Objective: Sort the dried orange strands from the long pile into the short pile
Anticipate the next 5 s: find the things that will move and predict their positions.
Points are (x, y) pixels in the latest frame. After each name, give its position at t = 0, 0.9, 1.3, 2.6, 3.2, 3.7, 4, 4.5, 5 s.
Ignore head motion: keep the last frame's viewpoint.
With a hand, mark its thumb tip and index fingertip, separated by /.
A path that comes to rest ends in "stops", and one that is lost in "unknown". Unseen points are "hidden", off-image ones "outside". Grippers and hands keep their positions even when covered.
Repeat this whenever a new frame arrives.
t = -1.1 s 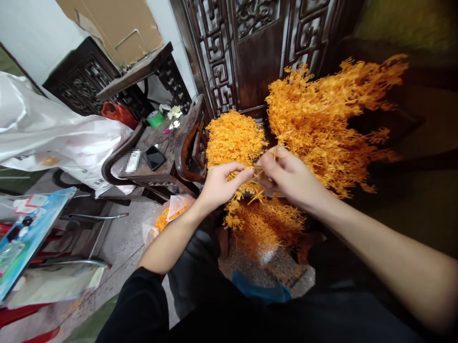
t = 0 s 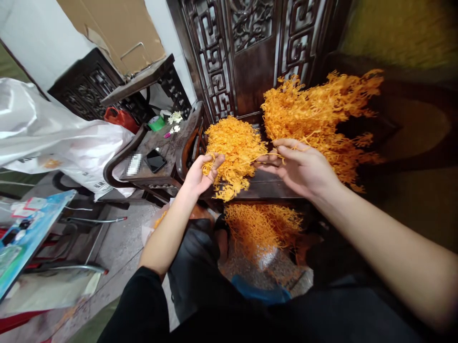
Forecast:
branched orange sprig: (242, 170) (251, 184) (254, 184) (249, 182) (253, 184) (260, 191) (249, 190) (275, 199) (261, 185)
left hand: (211, 159)/(213, 155) (255, 173)/(249, 179) (257, 182)/(247, 183) (242, 170)/(239, 176) (250, 182)/(238, 195) (231, 164)/(230, 164) (249, 185)/(243, 187) (218, 157)/(219, 164) (250, 168)/(253, 173)
right hand: (275, 149)/(279, 144) (258, 170)/(260, 168) (250, 169)/(252, 168) (245, 175)/(253, 158) (256, 150)/(275, 142) (245, 174)/(254, 165) (237, 191)/(250, 179) (254, 173)/(266, 169) (264, 169)/(273, 156)

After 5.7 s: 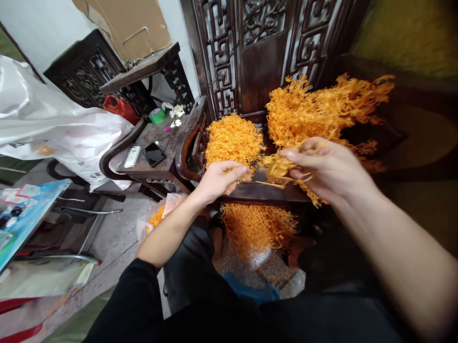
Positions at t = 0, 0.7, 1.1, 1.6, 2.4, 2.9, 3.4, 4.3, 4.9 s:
branched orange sprig: (279, 170) (255, 185) (250, 184) (262, 192) (298, 181) (298, 173) (249, 197) (240, 187) (248, 191)
left hand: (251, 171)/(250, 178) (254, 173)/(260, 188) (248, 159)/(235, 165) (214, 146)/(210, 150) (228, 147)/(223, 138) (269, 173)/(276, 161) (254, 181)/(251, 188) (239, 186)/(239, 172) (247, 182)/(250, 181)
right hand: (289, 153)/(315, 150) (256, 176)/(272, 175) (262, 178)/(270, 187) (267, 190)/(280, 202) (298, 173)/(323, 185) (301, 153)/(327, 155) (257, 186)/(258, 174) (239, 194)/(248, 199) (247, 175)/(254, 180)

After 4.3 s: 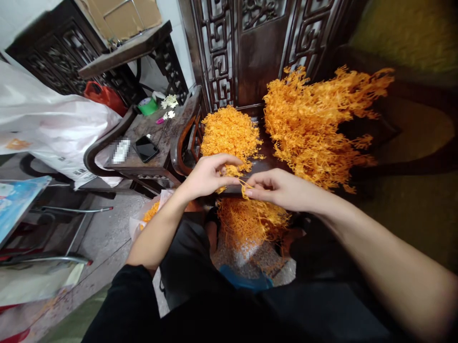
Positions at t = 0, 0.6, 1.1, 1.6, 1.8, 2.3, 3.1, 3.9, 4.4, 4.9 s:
branched orange sprig: (242, 183) (250, 187) (258, 175) (260, 183) (284, 168) (261, 191) (302, 223) (285, 209) (290, 200) (313, 190)
left hand: (241, 181)/(240, 166) (249, 178)/(252, 176) (258, 178)/(255, 172) (263, 183)/(251, 184) (268, 193)/(255, 187) (234, 162)/(242, 164) (212, 127)/(206, 141) (269, 157)/(261, 177) (272, 201)/(240, 204) (240, 175)/(244, 183)
right hand: (241, 190)/(249, 195) (250, 170)/(256, 175) (256, 167)/(260, 176) (255, 161)/(264, 173) (287, 134)/(293, 149) (249, 182)/(268, 192) (270, 192)/(281, 207) (270, 181)/(275, 185) (283, 173)/(290, 186) (328, 153)/(331, 166)

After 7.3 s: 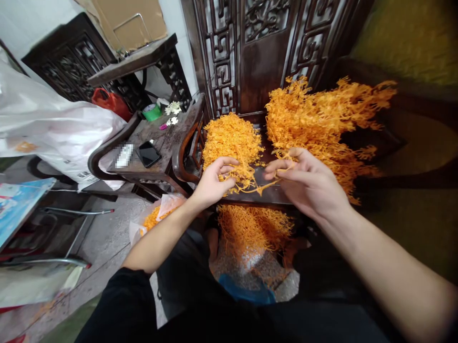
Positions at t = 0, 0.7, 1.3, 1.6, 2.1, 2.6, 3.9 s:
branched orange sprig: (254, 181) (246, 181) (254, 180) (243, 185) (245, 185) (248, 185) (246, 196)
left hand: (238, 179)/(237, 165) (245, 182)/(242, 162) (233, 163)/(228, 169) (232, 159)/(226, 160) (244, 167)/(237, 165) (234, 164)/(236, 153) (257, 200)/(256, 192)
right hand: (277, 173)/(290, 158) (246, 185)/(248, 162) (286, 153)/(273, 147) (245, 187)/(241, 185) (242, 194)/(238, 198) (257, 181)/(262, 198) (249, 198)/(261, 212)

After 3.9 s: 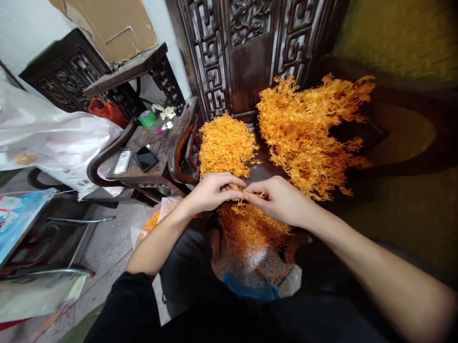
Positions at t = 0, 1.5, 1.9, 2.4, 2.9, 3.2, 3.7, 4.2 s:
branched orange sprig: (240, 193) (244, 182) (245, 190) (253, 171) (266, 160) (254, 162) (244, 169) (315, 131)
left hand: (249, 197)/(249, 189) (249, 193)/(244, 180) (253, 186)/(244, 189) (246, 185)/(240, 187) (228, 163)/(226, 167) (219, 163)/(225, 150) (245, 169)/(238, 169) (225, 159)/(225, 154)
right hand: (242, 195)/(254, 208) (252, 184)/(254, 184) (252, 185)/(251, 184) (270, 168)/(272, 171) (274, 158)/(274, 161) (260, 161)/(261, 165) (250, 163)/(252, 165) (253, 189)/(259, 182)

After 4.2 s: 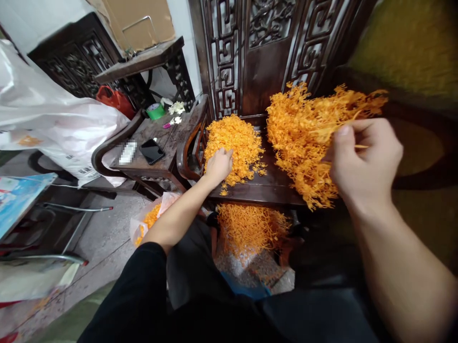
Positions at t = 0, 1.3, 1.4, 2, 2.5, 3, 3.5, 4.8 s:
bunch of long orange strands: (315, 176) (322, 168) (320, 166) (324, 170) (324, 170) (328, 173) (322, 174) outside
left hand: (233, 158)/(233, 153) (308, 148)/(314, 143) (305, 150)/(310, 144) (268, 175)/(276, 167) (283, 163)/(297, 153) (315, 174)/(329, 150) (313, 164)/(319, 153) (314, 180)/(319, 168)
right hand: (263, 189)/(268, 183) (317, 178)/(323, 170) (320, 174)/(324, 168) (336, 164)/(340, 163) (342, 164)/(347, 148) (339, 157)/(325, 154) (325, 186)/(337, 171) outside

